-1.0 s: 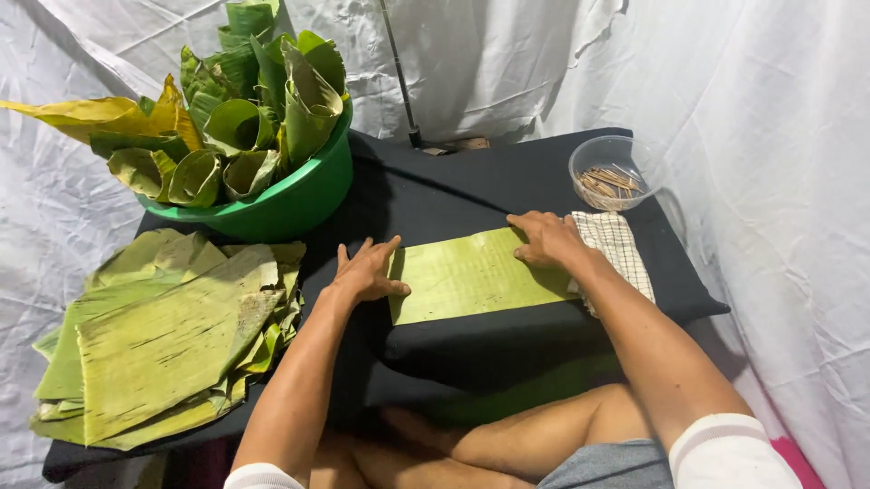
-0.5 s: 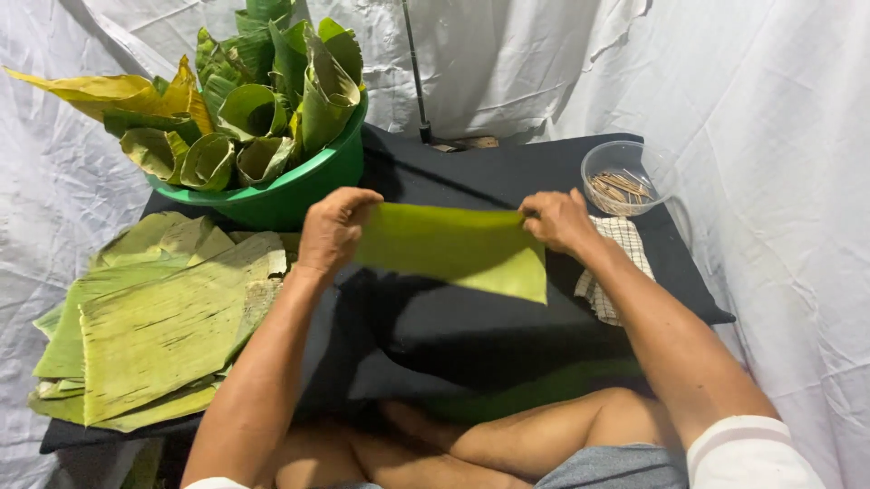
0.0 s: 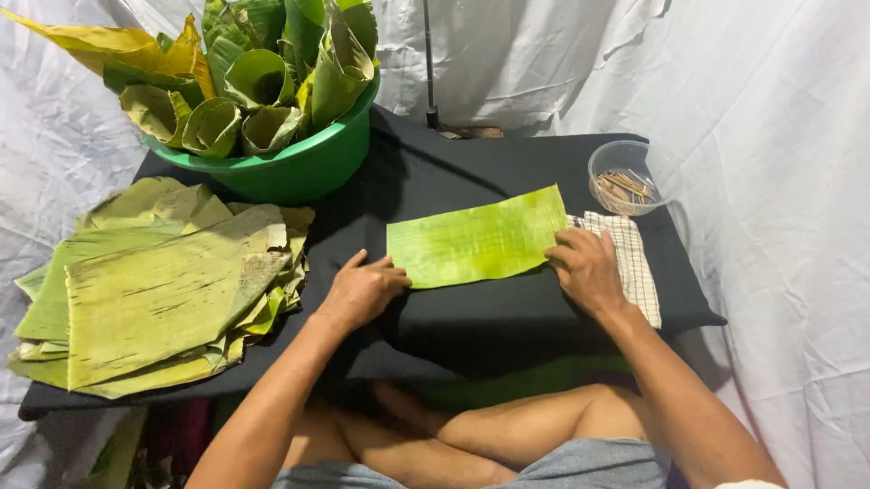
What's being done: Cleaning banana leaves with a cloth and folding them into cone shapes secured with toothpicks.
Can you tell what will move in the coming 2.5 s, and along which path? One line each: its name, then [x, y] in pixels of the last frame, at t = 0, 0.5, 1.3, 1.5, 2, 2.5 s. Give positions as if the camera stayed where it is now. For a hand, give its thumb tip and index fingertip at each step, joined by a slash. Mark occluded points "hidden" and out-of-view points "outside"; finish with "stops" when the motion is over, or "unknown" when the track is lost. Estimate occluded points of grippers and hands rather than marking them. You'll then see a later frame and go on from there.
white checkered cloth: [624, 265] [626, 249] [423, 247] [470, 230] [542, 225] [423, 252]
left hand: [402, 286]/[409, 282] [393, 273]/[389, 252] [394, 271]/[390, 243] [399, 271]/[390, 244] [399, 274]/[391, 247] [398, 275]/[391, 252]
right hand: [552, 260]/[550, 257] [637, 248]/[644, 231] [407, 250]/[412, 225] [446, 231]/[459, 208] [533, 220]/[537, 200] [402, 255]/[408, 229]

